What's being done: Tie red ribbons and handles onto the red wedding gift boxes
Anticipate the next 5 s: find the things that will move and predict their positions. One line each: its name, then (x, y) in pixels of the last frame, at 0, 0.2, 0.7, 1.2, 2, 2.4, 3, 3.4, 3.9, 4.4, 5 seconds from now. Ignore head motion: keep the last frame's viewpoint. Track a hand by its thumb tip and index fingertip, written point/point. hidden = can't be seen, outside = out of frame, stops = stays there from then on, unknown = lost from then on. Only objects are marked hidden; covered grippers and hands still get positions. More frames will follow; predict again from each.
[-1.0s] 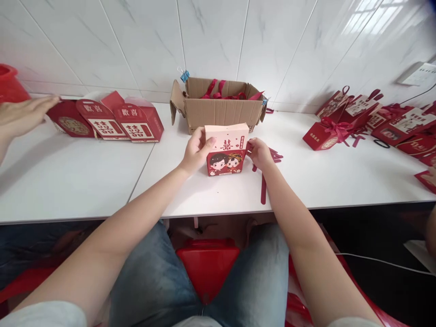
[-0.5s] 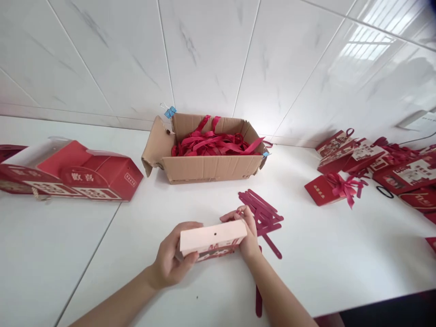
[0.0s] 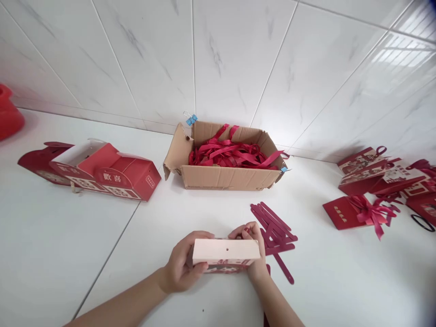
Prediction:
gift box with cartoon couple: (226, 254) (226, 254) (228, 256) (227, 262) (218, 294) (218, 299) (214, 309) (213, 314) (209, 314) (212, 322) (209, 326)
dark red handle strap: (247, 231) (248, 235) (258, 235) (269, 236) (252, 275) (249, 284) (260, 296) (249, 312) (231, 318) outside (232, 313)
left hand: (204, 265)/(209, 243) (203, 265)/(208, 239) (207, 263)/(209, 242) (212, 271)/(209, 243) (211, 281)/(212, 263) (211, 288)/(211, 267) (207, 284)/(220, 287) (206, 282)/(221, 290) (206, 285)/(220, 287) (214, 305)/(221, 298) (213, 309)/(221, 306)
right hand: (244, 230)/(245, 235) (247, 232)/(246, 236) (247, 240)/(251, 241) (267, 239)/(274, 245) (249, 282)/(252, 272) (248, 288)/(256, 283) (261, 305)/(274, 308) (238, 322)/(259, 309) (241, 311)/(243, 293) (233, 304)/(233, 304) (238, 295)/(240, 302)

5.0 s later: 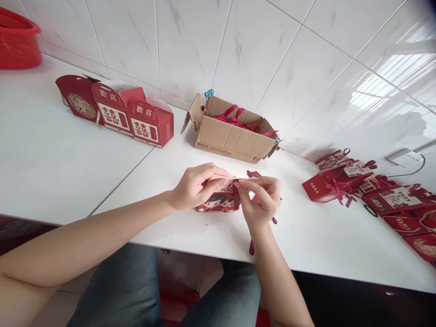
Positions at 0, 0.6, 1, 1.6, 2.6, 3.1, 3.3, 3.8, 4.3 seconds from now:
gift box with cartoon couple: (219, 196) (223, 203) (229, 203) (234, 200) (235, 202) (232, 204) (234, 203) (234, 198) (235, 199)
dark red handle strap: (236, 193) (228, 187) (227, 183) (216, 166) (236, 177) (234, 179) (234, 185) (232, 188) (227, 190)
left hand: (225, 182)/(231, 180) (229, 191)/(224, 175) (220, 189)/(211, 183) unknown
right hand: (241, 183)/(243, 182) (234, 185)/(241, 191) (239, 186)/(246, 192) (245, 181)/(249, 187) (240, 191)/(246, 196) (238, 191)/(246, 196) (240, 191)/(247, 195) (242, 192)/(246, 192) (237, 195)/(241, 187)

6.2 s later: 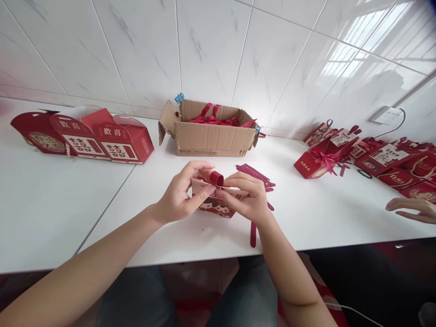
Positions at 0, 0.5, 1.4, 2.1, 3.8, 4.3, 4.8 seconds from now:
gift box with cartoon couple: (216, 199) (218, 203) (223, 165) (284, 155) (319, 135) stops
dark red handle strap: (216, 179) (222, 178) (226, 141) (295, 138) hidden hidden hidden
red gift box with rounded flaps: (126, 143) (126, 143) (126, 143) (126, 143) (198, 193) (196, 195) (200, 191)
red satin ribbon: hidden hidden hidden hidden (244, 120) (237, 114) (375, 79)
left hand: (213, 189)/(216, 171) (217, 193)/(213, 165) (211, 176)/(199, 156) (215, 190)/(206, 160) (193, 205)/(196, 168) (194, 211)/(196, 172) (199, 204)/(198, 169)
right hand: (221, 193)/(219, 188) (224, 184)/(226, 188) (226, 175)/(231, 163) (270, 168)/(291, 163) (245, 107)/(242, 114) (265, 68)/(255, 77) (313, 112)/(307, 108)

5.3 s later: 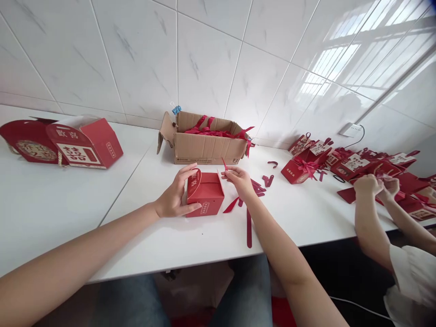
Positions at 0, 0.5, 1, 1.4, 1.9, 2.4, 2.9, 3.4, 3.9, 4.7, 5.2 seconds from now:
red gift box with rounded flaps: (205, 193) (203, 194) (202, 195) (204, 199) (206, 203) (210, 204) (216, 205) (216, 205) (207, 203) (200, 207) (196, 209)
red satin ribbon: (233, 193) (239, 188) (237, 191) (237, 191) (237, 192) (236, 193) (233, 189) (226, 177) (221, 186) (219, 189) (217, 186)
left hand: (200, 205)/(198, 171) (196, 201)/(195, 168) (194, 201)/(195, 169) (195, 208)/(197, 173) (206, 183)/(211, 184) (216, 186)/(212, 191) (216, 170)/(209, 178) (204, 145)/(203, 150) (189, 179)/(179, 181) (183, 181)/(181, 176) (183, 183)/(179, 178)
right hand: (226, 170)/(227, 168) (241, 176)/(242, 179) (238, 186)/(240, 186) (235, 186)/(236, 185) (234, 187)/(236, 186) (230, 190)/(231, 188) (231, 186)/(231, 186) (221, 151)/(212, 166) (207, 172)/(208, 182) (191, 181)/(199, 190) (192, 176)/(193, 184)

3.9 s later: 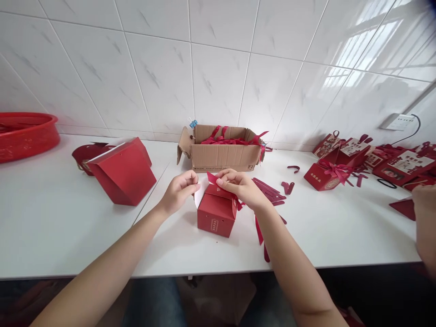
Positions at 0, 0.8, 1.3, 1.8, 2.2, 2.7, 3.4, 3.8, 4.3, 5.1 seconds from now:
red gift box with rounded flaps: (217, 211) (210, 215) (206, 216) (207, 217) (209, 217) (209, 217) (209, 218) (210, 218) (213, 215) (213, 215)
red satin ribbon: (232, 193) (229, 197) (228, 193) (229, 196) (231, 196) (229, 195) (229, 195) (230, 194) (201, 186) (193, 170)
left hand: (202, 186)/(193, 189) (197, 189)/(195, 184) (196, 191)/(193, 186) (198, 190)/(195, 187) (199, 190)/(196, 187) (196, 184)/(198, 188) (203, 185)/(201, 192) (204, 187)/(202, 192) (175, 159)/(176, 163) (128, 62)/(132, 71)
right hand: (217, 180)/(219, 190) (203, 189)/(211, 197) (203, 185)/(205, 192) (206, 188)/(215, 195) (209, 185)/(213, 193) (207, 184)/(209, 194) (208, 182)/(208, 192) (210, 183)/(206, 191) (233, 175)/(235, 185) (260, 186)/(252, 194)

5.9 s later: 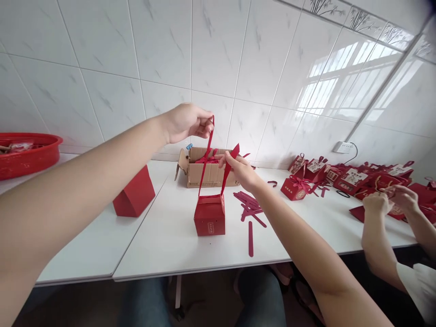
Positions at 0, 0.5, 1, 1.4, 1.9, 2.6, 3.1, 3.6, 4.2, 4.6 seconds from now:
red gift box with rounded flaps: (210, 215) (211, 221) (214, 220) (220, 215) (209, 217) stops
red satin ribbon: (204, 171) (224, 168) (213, 167) (207, 171) (196, 169) (204, 170) (218, 162) (216, 164) (226, 175) (223, 173)
left hand: (212, 118)/(212, 124) (214, 125)/(213, 142) (221, 129)/(225, 141) (205, 125)/(212, 137) (202, 134)/(202, 139) (215, 144)/(211, 145) (226, 147)/(221, 147) (225, 150)/(219, 147) (221, 174)/(223, 171) (209, 168)/(211, 176)
right hand: (224, 151)/(219, 168) (229, 154)/(218, 168) (229, 155)/(218, 166) (235, 158)/(241, 170) (231, 158)/(236, 161) (230, 148)/(232, 150) (221, 146)/(224, 151) (216, 156)/(215, 158) (227, 155)/(217, 160) (228, 165)/(232, 175)

